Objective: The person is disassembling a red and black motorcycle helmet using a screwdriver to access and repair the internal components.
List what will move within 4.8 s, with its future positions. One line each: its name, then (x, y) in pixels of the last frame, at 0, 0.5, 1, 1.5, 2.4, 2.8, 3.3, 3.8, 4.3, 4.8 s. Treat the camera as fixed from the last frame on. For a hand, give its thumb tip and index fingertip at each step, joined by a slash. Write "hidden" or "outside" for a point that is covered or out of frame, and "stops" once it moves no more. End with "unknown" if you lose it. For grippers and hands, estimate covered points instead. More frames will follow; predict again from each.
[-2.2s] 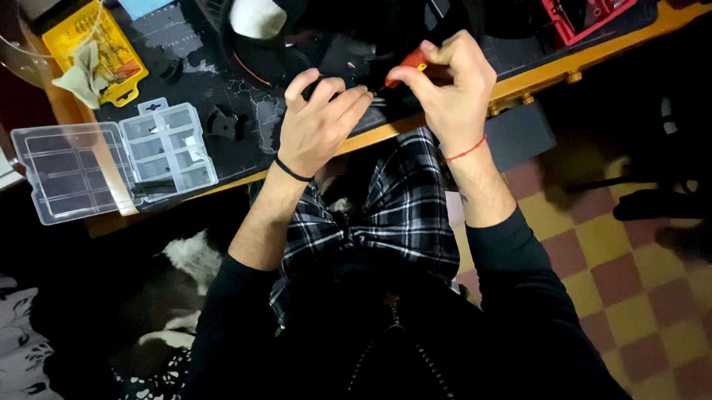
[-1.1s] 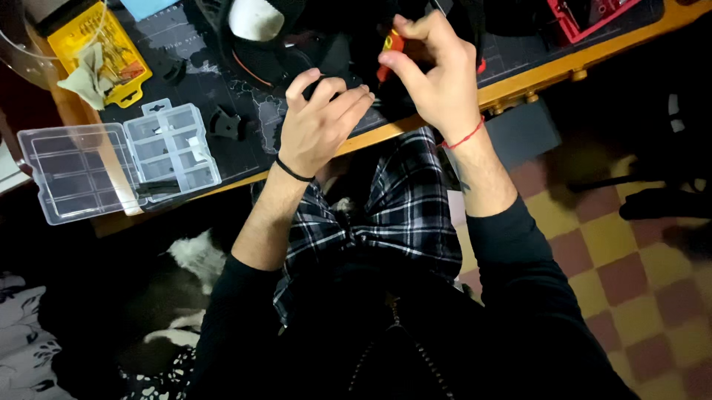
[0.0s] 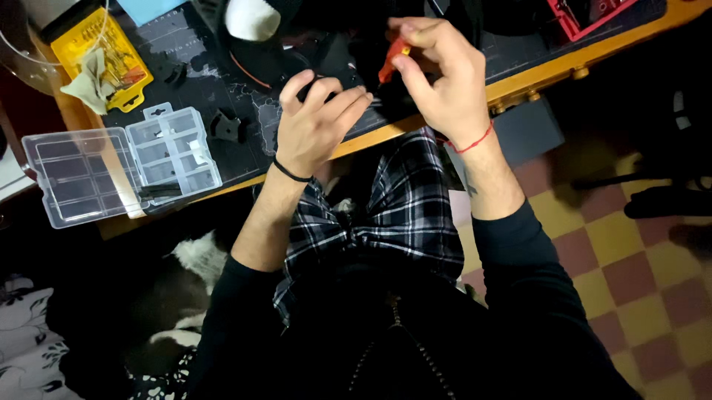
red and yellow screwdriver: (393, 60) (392, 59) (409, 62) (397, 65) (395, 58) (399, 64) (423, 74) (415, 62) (403, 67) (405, 70)
right hand: (398, 54)/(404, 41) (402, 47)/(410, 36) (389, 68)/(435, 59) (401, 60)/(415, 55) (405, 53)/(406, 37) (387, 57)/(429, 60) (424, 75)/(444, 65) (427, 65)/(433, 36) (412, 68)/(416, 42) (414, 71)/(419, 44)

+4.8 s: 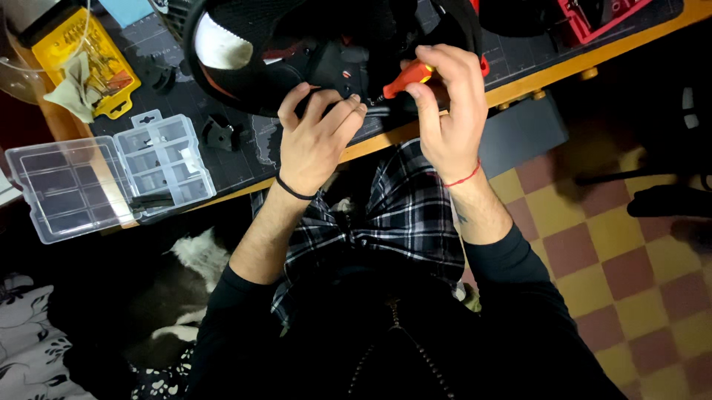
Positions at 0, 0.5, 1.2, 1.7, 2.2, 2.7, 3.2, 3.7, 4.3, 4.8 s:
red and yellow screwdriver: (406, 80) (406, 82) (402, 76) (395, 87) (405, 73) (398, 70) (390, 70) (388, 63) stops
left hand: (352, 100)/(362, 113) (356, 101)/(361, 112) (359, 99)/(359, 116) (358, 100)/(361, 114) (358, 100)/(366, 110) (360, 100)/(367, 109) (346, 95)/(362, 107) (355, 97)/(368, 98) stops
right hand: (416, 82)/(421, 53) (406, 82)/(426, 57) (407, 63)/(416, 45) (390, 78)/(396, 74) (409, 65)/(408, 39) (418, 60)/(400, 28) (376, 78)/(382, 45) (379, 59)/(390, 32) (391, 60)/(398, 22) (397, 54)/(397, 25)

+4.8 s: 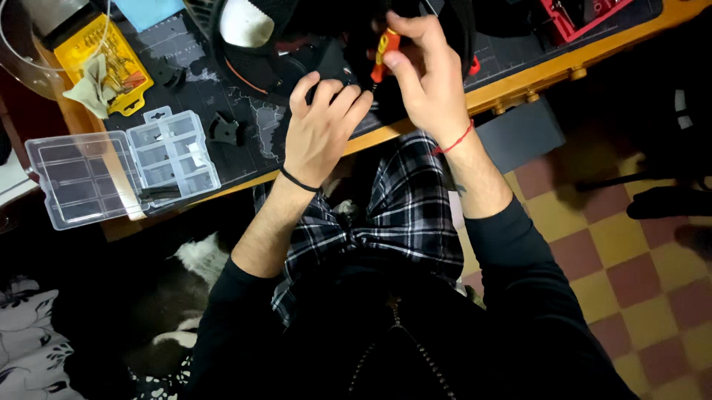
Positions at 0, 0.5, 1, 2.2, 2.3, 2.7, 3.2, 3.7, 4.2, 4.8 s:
red and black motorcycle helmet: (342, 39) (341, 38) (340, 41) (346, 41) (345, 41) (344, 41) (346, 43) (345, 46) (328, 41) (325, 41)
red and yellow screwdriver: (384, 56) (388, 58) (389, 69) (389, 65) (395, 66) (390, 69) (387, 66) (396, 74) (418, 67) (407, 69)
left hand: (346, 98)/(367, 95) (350, 97)/(365, 96) (348, 104)/(364, 100) (361, 95)/(364, 106) (362, 97)/(364, 105) (363, 98)/(365, 106) (361, 97)/(366, 105) (360, 99)/(364, 106) (349, 99)/(363, 100) (340, 96)/(359, 102)
right hand: (391, 50)/(391, 22) (379, 54)/(401, 48) (369, 72)/(402, 59) (404, 54)/(395, 34) (387, 59)/(405, 52) (388, 52)/(405, 66) (391, 50)/(399, 61) (390, 53)/(427, 78) (415, 65)/(437, 36) (417, 71)/(417, 41)

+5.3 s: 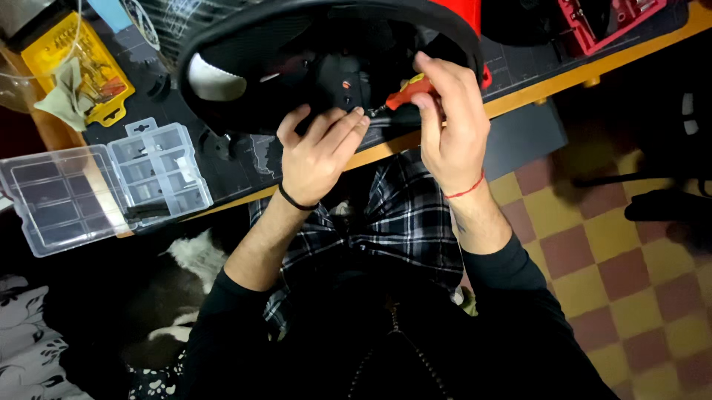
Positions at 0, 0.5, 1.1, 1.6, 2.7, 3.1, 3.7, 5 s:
red and black motorcycle helmet: (323, 56) (329, 49) (330, 51) (335, 50) (330, 47) (317, 52) (324, 42) (339, 48)
red and yellow screwdriver: (407, 93) (412, 83) (403, 78) (398, 77) (407, 93) (438, 103) (427, 91) (404, 85)
left hand: (360, 117)/(364, 124) (361, 120)/(366, 123) (361, 123)/(369, 124) (358, 119)/(368, 122) (352, 114)/(365, 121) (341, 110)/(366, 112) (354, 113)/(360, 117) (354, 124)/(363, 119)
right hand: (424, 90)/(421, 59) (429, 80)/(433, 48) (427, 74)/(420, 36) (419, 74)/(412, 34) (392, 89)/(419, 73) (434, 101)/(463, 86) (436, 97)/(449, 62) (426, 84)/(418, 46)

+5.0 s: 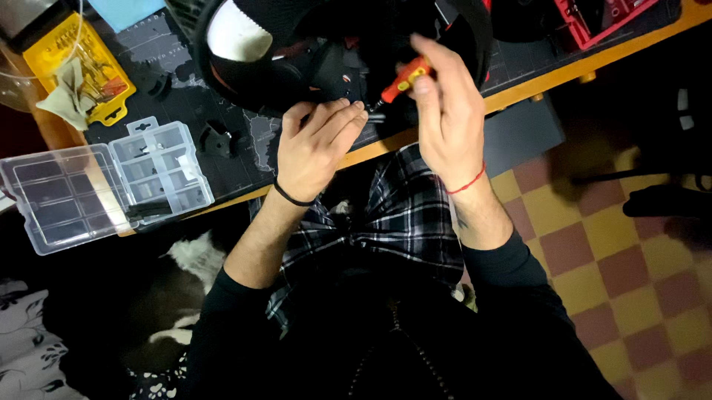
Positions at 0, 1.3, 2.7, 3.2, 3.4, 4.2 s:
red and black motorcycle helmet: (339, 47) (342, 47) (330, 51) (326, 43) (321, 44) (299, 60)
red and yellow screwdriver: (404, 81) (409, 85) (434, 93) (435, 100) (465, 98) (463, 54)
left hand: (355, 122)/(363, 116) (359, 113)/(366, 121) (329, 131)/(330, 118) (310, 133)/(322, 115) (304, 113)/(320, 123) (305, 165)/(295, 154)
right hand: (425, 79)/(416, 42) (387, 75)/(434, 84) (437, 85)/(447, 73) (424, 122)/(469, 96) (452, 106)/(502, 101) (421, 78)/(455, 53)

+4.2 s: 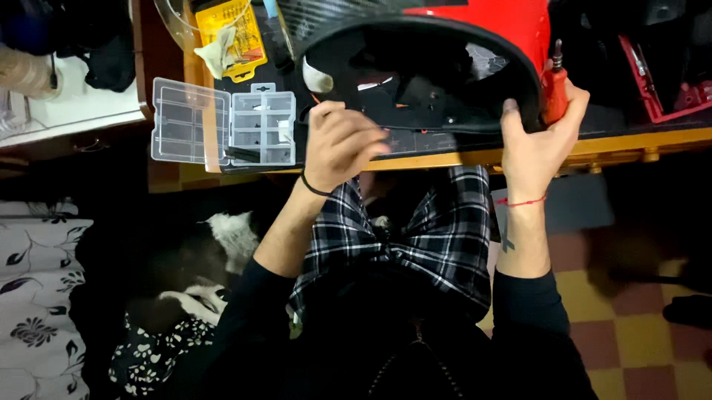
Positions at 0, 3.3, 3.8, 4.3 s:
red and black motorcycle helmet: (417, 61) (472, 60) (457, 67) (444, 61)
red and yellow screwdriver: (554, 89) (706, 16) (584, 99) (608, 51)
left hand: (391, 146)/(384, 137) (350, 13)/outside (326, 39)/(312, 4) (341, 68)/(302, 30)
right hand: (510, 102)/(547, 87) outside (532, 93)/(604, 75) (545, 49)/(620, 10)

